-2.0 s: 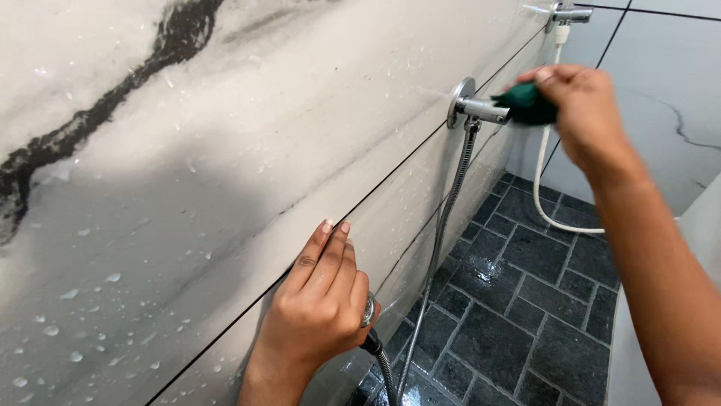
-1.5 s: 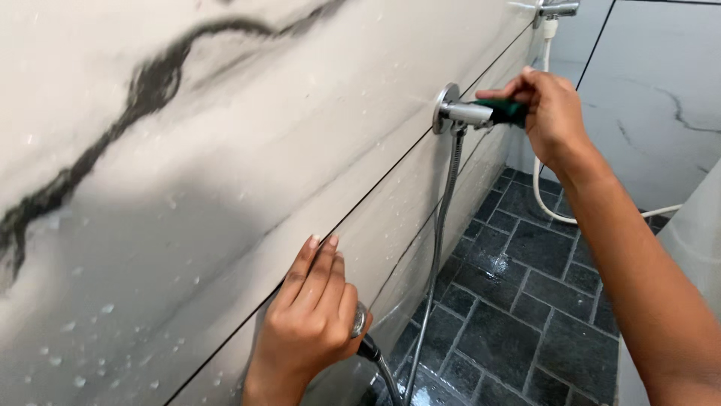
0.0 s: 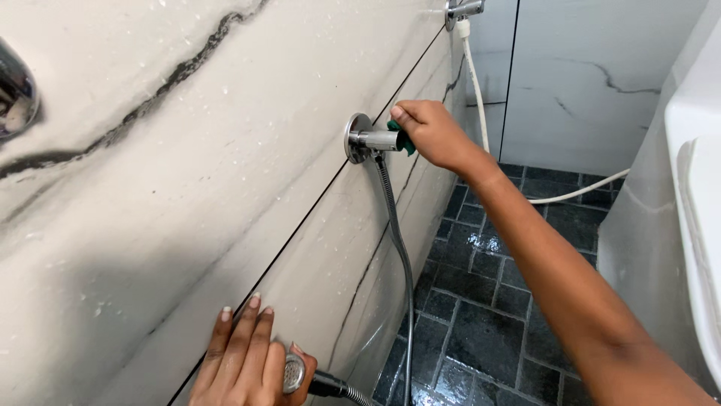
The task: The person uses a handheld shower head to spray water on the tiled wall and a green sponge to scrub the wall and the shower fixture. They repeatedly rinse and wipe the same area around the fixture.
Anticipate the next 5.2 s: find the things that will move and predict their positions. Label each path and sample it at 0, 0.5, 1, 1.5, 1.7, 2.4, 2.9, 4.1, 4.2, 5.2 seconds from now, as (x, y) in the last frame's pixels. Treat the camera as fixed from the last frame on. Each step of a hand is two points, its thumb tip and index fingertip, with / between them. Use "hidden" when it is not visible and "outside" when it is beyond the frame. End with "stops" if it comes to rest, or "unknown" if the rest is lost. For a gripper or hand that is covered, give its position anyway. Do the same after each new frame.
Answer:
green scrub sponge: (402, 136) (412, 142) (405, 119) (421, 101) (406, 110) (366, 134) (350, 128) (354, 137) (347, 144) (363, 119)
chrome handheld shower head with hose: (294, 373) (296, 376) (296, 378) (298, 375) (298, 377) (300, 377) (301, 374) outside outside outside
left hand: (288, 346)/(275, 340) (291, 343)/(280, 349) (293, 346)/(280, 347) (293, 346)/(282, 342) (291, 347)/(282, 344) (292, 346)/(283, 337) (298, 346)/(284, 339) (181, 394)/outside (181, 395)/outside (194, 384)/outside
right hand: (394, 110)/(404, 134) (402, 114)/(401, 135) (405, 108)/(412, 125) (417, 90)/(409, 83) (378, 130)/(369, 122) (380, 138)/(370, 119) (360, 143)/(355, 113) (370, 136)/(353, 120) (365, 135)/(347, 117) (378, 124)/(372, 108)

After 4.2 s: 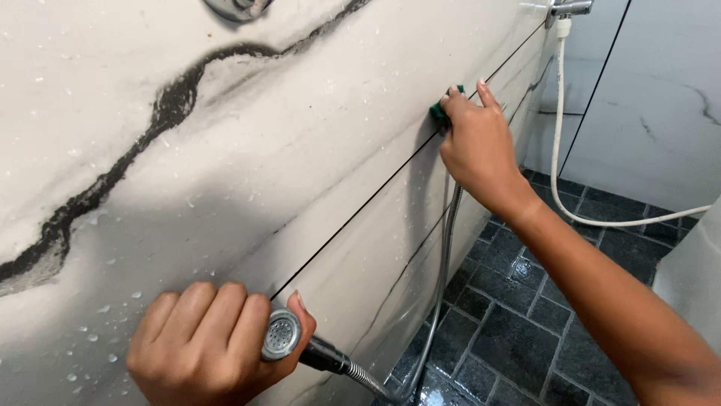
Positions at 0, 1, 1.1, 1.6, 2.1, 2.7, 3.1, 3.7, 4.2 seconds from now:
green scrub sponge: (443, 111) (457, 92) (458, 93) (436, 136) (435, 150) (439, 158) (436, 162) (441, 147) (447, 102)
chrome handheld shower head with hose: (282, 336) (293, 327) (295, 328) (299, 324) (300, 327) (306, 323) (308, 322) (310, 324) (315, 326)
left hand: (282, 294)/(245, 330) (295, 287)/(257, 325) (296, 287)/(258, 324) (299, 283)/(263, 322) (297, 287)/(262, 329) (296, 286)/(268, 326) (301, 287)/(272, 323) (305, 285)/(271, 326) (308, 289)/(277, 328)
right hand: (464, 104)/(449, 84) (473, 97)/(468, 82) (478, 97)/(465, 85) (439, 165)/(441, 122) (444, 164)/(439, 131) (445, 174)/(443, 137) (444, 174)/(439, 144) (456, 149)/(448, 127) (457, 107)/(448, 77)

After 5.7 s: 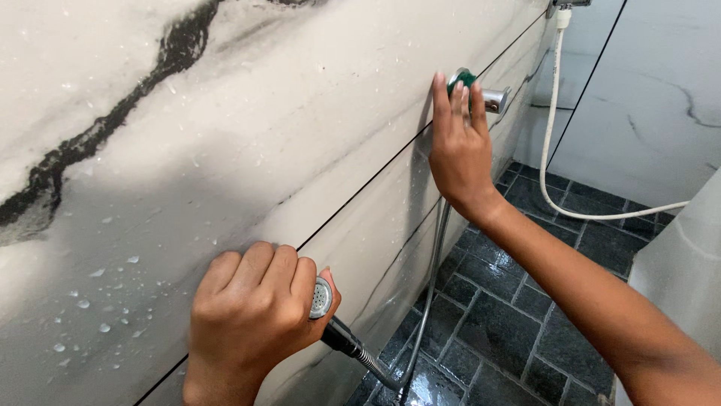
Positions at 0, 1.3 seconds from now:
right hand: (452, 118)/(443, 80) (484, 68)/(476, 65)

